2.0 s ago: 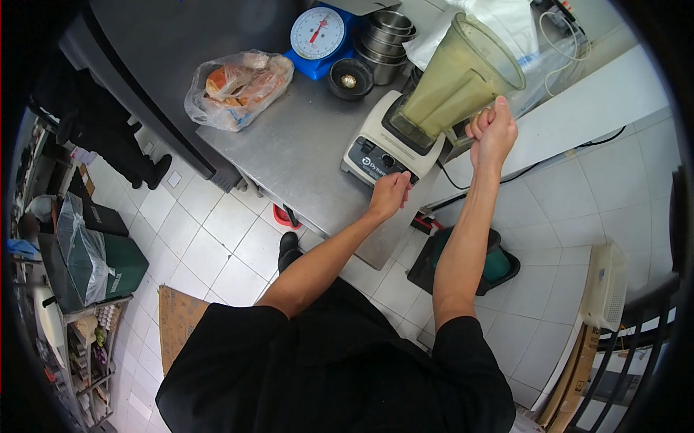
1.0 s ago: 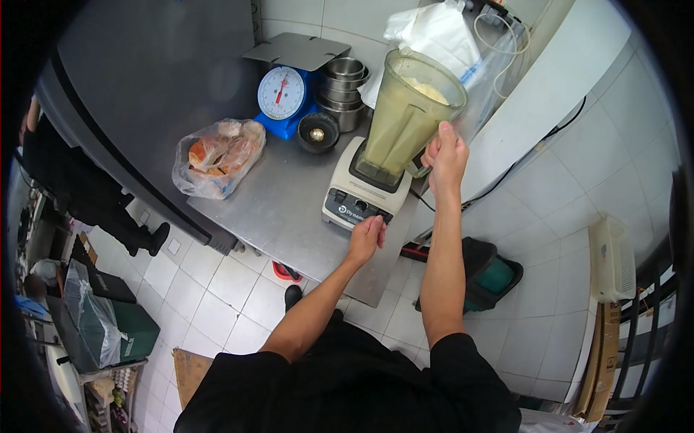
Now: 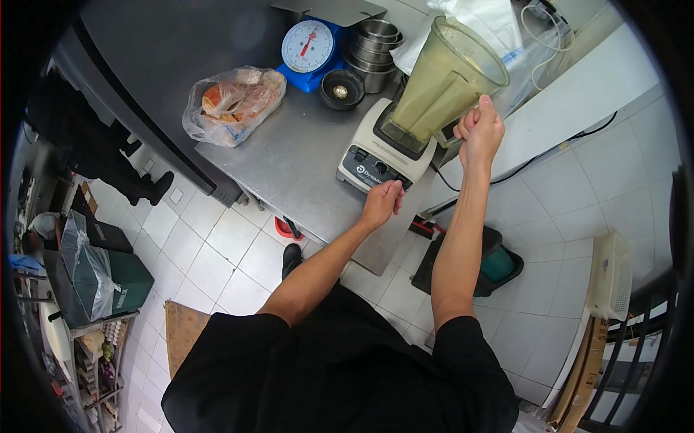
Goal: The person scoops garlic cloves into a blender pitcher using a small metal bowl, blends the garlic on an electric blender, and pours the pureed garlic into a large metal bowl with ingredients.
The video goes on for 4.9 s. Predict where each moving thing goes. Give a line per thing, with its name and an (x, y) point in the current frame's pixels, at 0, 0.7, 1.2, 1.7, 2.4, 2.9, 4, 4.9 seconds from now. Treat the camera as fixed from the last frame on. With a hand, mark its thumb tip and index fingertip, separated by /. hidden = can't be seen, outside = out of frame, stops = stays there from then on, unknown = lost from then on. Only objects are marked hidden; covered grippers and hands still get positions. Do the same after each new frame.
translucent blender pitcher: (445, 87) (465, 73) (469, 261) outside outside outside outside outside
left hand: (401, 182)/(403, 197) (310, 277)/(308, 284) (268, 280)/(271, 278) (257, 285)/(253, 277) (259, 378)/(260, 375) (275, 399)/(275, 396) (272, 412)/(270, 413) (271, 409)/(271, 409)
right hand: (487, 96)/(481, 123) (493, 102)/(482, 122) (467, 343)/(446, 350) outside outside outside outside outside

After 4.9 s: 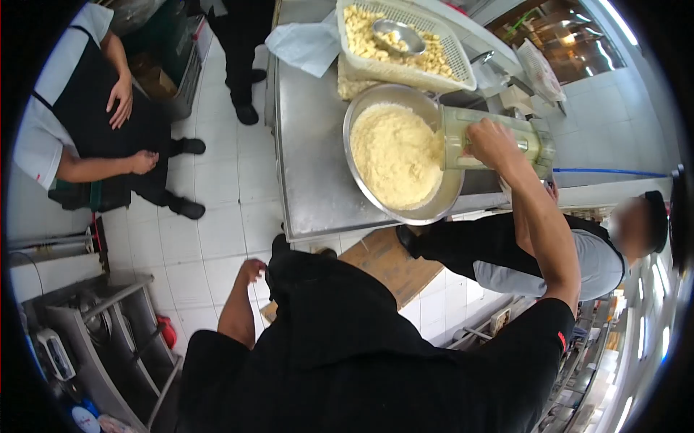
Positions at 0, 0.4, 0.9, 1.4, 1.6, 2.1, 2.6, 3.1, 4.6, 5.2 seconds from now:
translucent blender pitcher: (490, 141) (495, 148) (496, 159) (506, 161) (502, 153) (499, 147) (510, 149) (498, 163) (511, 223) (525, 105)
left hand: (261, 267)/(265, 265) (266, 260)/(269, 257) (268, 248)/(270, 246) (269, 258)/(272, 256) (269, 257)/(271, 253) (262, 269)/(268, 261) (266, 251)/(268, 250) (273, 260)/(273, 258) (280, 250)/(283, 250) (268, 290)/(269, 286)
right hand: (469, 151)/(480, 142) (477, 162)/(487, 151) (475, 172)/(484, 161) (489, 179)/(497, 170) (487, 173)/(494, 166) (483, 164)/(484, 160) (497, 169)/(505, 162) (482, 177)/(490, 171) (546, 251)/(544, 257) (578, 167)/(561, 178)

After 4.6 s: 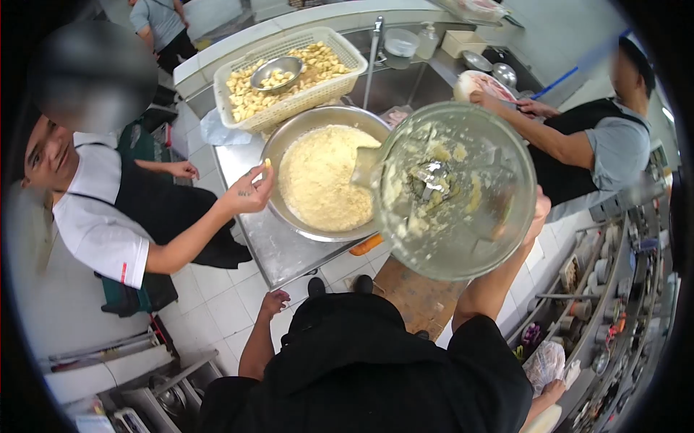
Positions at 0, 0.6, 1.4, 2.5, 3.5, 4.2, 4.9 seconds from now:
translucent blender pitcher: (450, 189) (340, 62) (218, 172) (221, 163) stops
small metal bowl: (276, 75) (276, 75) (276, 75) (293, 54) (257, 90) (237, 57) (228, 63)
left hand: (285, 298)/(288, 297) (289, 335)/(291, 331) (266, 315)/(270, 315) (232, 190)/(195, 184) (227, 196)/(195, 183) (159, 164)/(149, 162) (181, 137)/(185, 135)
right hand: (502, 205)/(510, 212) (412, 73)/(420, 105) (220, 187)/(227, 184) (305, 41)/(305, 37) (272, 77)/(270, 80) (260, 47)/(251, 44) (260, 46)/(246, 27)

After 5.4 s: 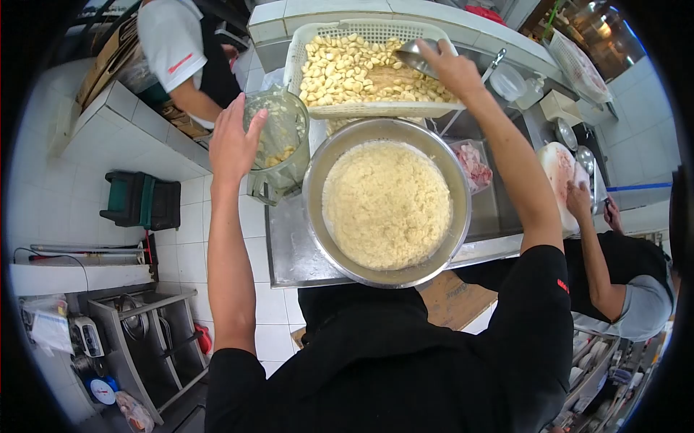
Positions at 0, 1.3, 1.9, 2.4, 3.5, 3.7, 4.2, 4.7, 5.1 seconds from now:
small metal bowl: (419, 58) (409, 68) (423, 65) (361, 65) (266, 61) (239, 99) (355, 24) (326, 55) (343, 71)
left hand: (264, 112)/(240, 96) (366, 112)/(364, 106) (373, 109)/(370, 106) (372, 111)/(371, 108) (193, 57)/(220, 53) (178, 109)/(210, 88) (252, 114)/(231, 105) stops
right hand: (441, 63)/(421, 42) (421, 63)/(412, 49) (434, 56)/(422, 44) (375, 61)/(373, 57) (307, 47)/(287, 22) (284, 100)/(242, 90) (384, 26)/(361, 4) (351, 54)/(333, 34) (366, 66)/(355, 59)

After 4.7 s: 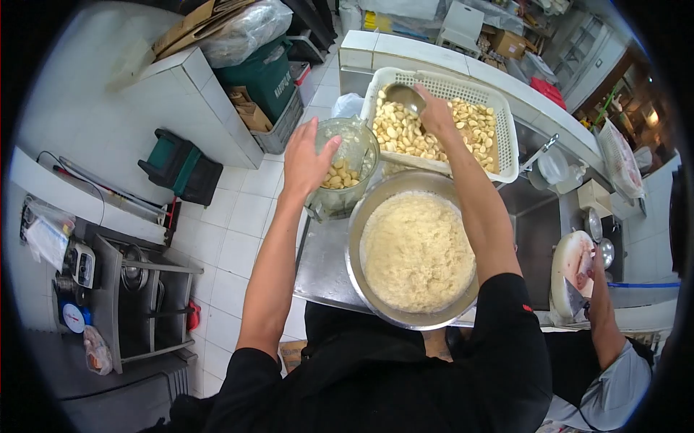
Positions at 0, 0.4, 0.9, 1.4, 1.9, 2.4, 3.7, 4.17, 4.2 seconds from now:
small metal bowl: (404, 101) (415, 120) (430, 102) (349, 98) (399, 114) (429, 116) (460, 125) stops
left hand: (337, 139)/(314, 118) (335, 138)/(314, 119) (311, 117)/(312, 113) (304, 105)/(319, 113) (341, 125)/(322, 114) (339, 124)/(323, 114) (245, 228)/(258, 218) (231, 264)/(241, 258) (230, 267)/(241, 261)
right hand: (426, 107)/(416, 84) (436, 121)/(428, 112) (455, 113)/(451, 108) (391, 106)/(363, 82) (427, 109)/(411, 86) (453, 127)/(447, 121) (434, 165)/(440, 148) (299, 193)/(308, 194) (300, 190)/(307, 192)

